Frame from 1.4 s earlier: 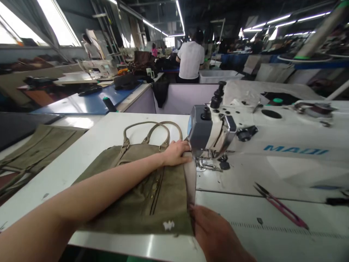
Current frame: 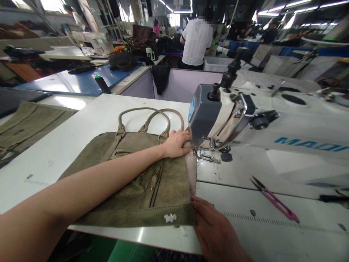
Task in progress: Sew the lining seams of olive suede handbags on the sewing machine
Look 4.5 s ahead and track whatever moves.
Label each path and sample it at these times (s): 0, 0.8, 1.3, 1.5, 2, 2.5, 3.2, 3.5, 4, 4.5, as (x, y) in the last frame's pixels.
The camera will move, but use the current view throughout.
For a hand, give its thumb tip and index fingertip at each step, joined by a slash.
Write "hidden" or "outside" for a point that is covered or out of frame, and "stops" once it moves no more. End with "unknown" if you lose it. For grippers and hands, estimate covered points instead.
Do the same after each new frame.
olive suede handbag with beige lining: (137, 182) (139, 171) (141, 177) (139, 185) (133, 181) (132, 188) (135, 184) (138, 184) (134, 186) (144, 169)
left hand: (190, 149)/(191, 144) (172, 150)/(179, 152) outside outside/(178, 255) (151, 241)/(165, 229) (156, 220)/(167, 220) (158, 224)/(191, 216) (169, 226)/(187, 217) (165, 226)/(192, 217) (171, 201)/(194, 202)
right hand: (196, 216)/(180, 207) (197, 213)/(184, 213) (193, 260)/(169, 242) outside (200, 248)/(176, 246) (199, 234)/(180, 226) outside/(181, 240) outside/(180, 246) outside/(181, 248) (206, 230)/(189, 222)

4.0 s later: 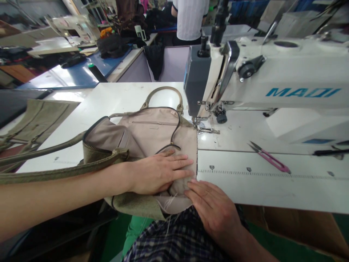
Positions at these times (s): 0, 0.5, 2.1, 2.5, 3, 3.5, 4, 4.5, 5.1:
olive suede handbag with beige lining: (142, 154) (148, 142) (135, 149) (141, 168) (142, 171) (141, 170) (143, 168) (144, 168) (146, 167)
left hand: (172, 183)/(194, 175) (174, 164)/(195, 164) (179, 168)/(181, 166) (161, 145)/(179, 138) (167, 153)/(186, 135) (172, 149)/(190, 134) (172, 148)/(191, 132) (175, 153)/(193, 142) (177, 148)/(194, 136)
right hand: (198, 200)/(185, 194) (204, 179)/(191, 177) unknown

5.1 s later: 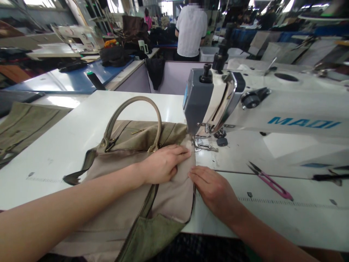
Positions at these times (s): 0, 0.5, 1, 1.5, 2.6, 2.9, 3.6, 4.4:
olive suede handbag with beige lining: (137, 191) (141, 170) (136, 171) (135, 173) (143, 145) (147, 138) (151, 120) (49, 164)
left hand: (174, 166)/(192, 154) (178, 147)/(189, 143) outside/(176, 205) (155, 233)/(176, 220) (175, 181)/(191, 177) (178, 168)/(188, 165) (179, 142)/(188, 140) (112, 168)/(119, 171)
right hand: (197, 177)/(187, 175) (196, 163)/(187, 161) (193, 219)/(181, 212) (193, 226)/(182, 228) (199, 188)/(186, 182) (198, 174)/(187, 167) (197, 169)/(190, 155) (162, 160)/(144, 151)

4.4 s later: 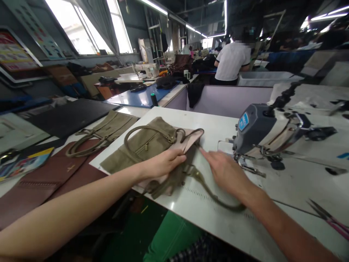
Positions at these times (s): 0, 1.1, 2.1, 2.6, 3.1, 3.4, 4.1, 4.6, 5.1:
olive suede handbag with beige lining: (150, 151) (131, 165) (151, 178) (156, 184) (152, 183) (151, 184) (158, 210) (160, 206) (167, 212)
left hand: (182, 164)/(182, 168) (142, 135)/(150, 138) (185, 143)/(186, 145) (180, 144)/(173, 149) (166, 136)/(165, 147) (168, 131)/(165, 148) (168, 184)/(197, 167) (197, 164)/(209, 155) (202, 172)/(199, 170)
right hand: (215, 169)/(199, 157) (181, 162)/(177, 145) (177, 212)/(170, 211) (208, 197)/(200, 184) (188, 178)/(185, 172) (187, 179)/(183, 171) (198, 189)/(197, 179) (202, 179)/(203, 185) (211, 187)/(208, 189)

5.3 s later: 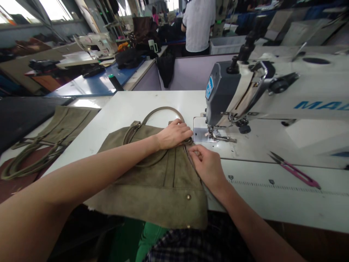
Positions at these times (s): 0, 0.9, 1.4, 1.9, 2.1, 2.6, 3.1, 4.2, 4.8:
olive suede handbag with beige lining: (152, 175) (155, 175) (165, 161) (166, 151) (163, 159) (166, 160) (167, 159) (144, 180) (151, 172)
left hand: (189, 141)/(187, 141) (201, 146)/(198, 139) (204, 132)/(203, 123) unknown
right hand: (192, 154)/(189, 156) (209, 167)/(198, 164) (213, 151)/(202, 147) (214, 148)/(204, 145) (216, 150)/(203, 148) (217, 151)/(205, 146) (217, 149)/(206, 144) (217, 196)/(195, 184) (207, 220)/(193, 221)

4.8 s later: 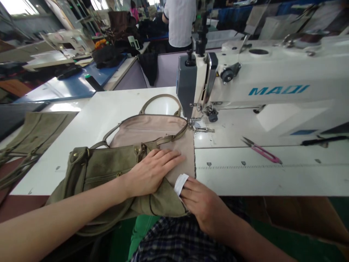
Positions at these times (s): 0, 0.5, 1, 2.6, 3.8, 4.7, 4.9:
olive suede handbag with beige lining: (131, 167) (131, 166) (132, 165) (138, 156) (142, 170) (136, 181) (137, 180)
left hand: (162, 171)/(182, 159) (163, 173)/(186, 153) (161, 174)/(187, 152) (176, 154)/(188, 149) (185, 188)/(181, 185) (160, 162)/(184, 147) (160, 162)/(185, 146)
right hand: (185, 203)/(173, 207) (200, 176)/(189, 169) (195, 173)/(186, 171) (200, 170)/(187, 166) (198, 160)/(186, 149) (199, 158)/(191, 144) (195, 153)/(185, 145)

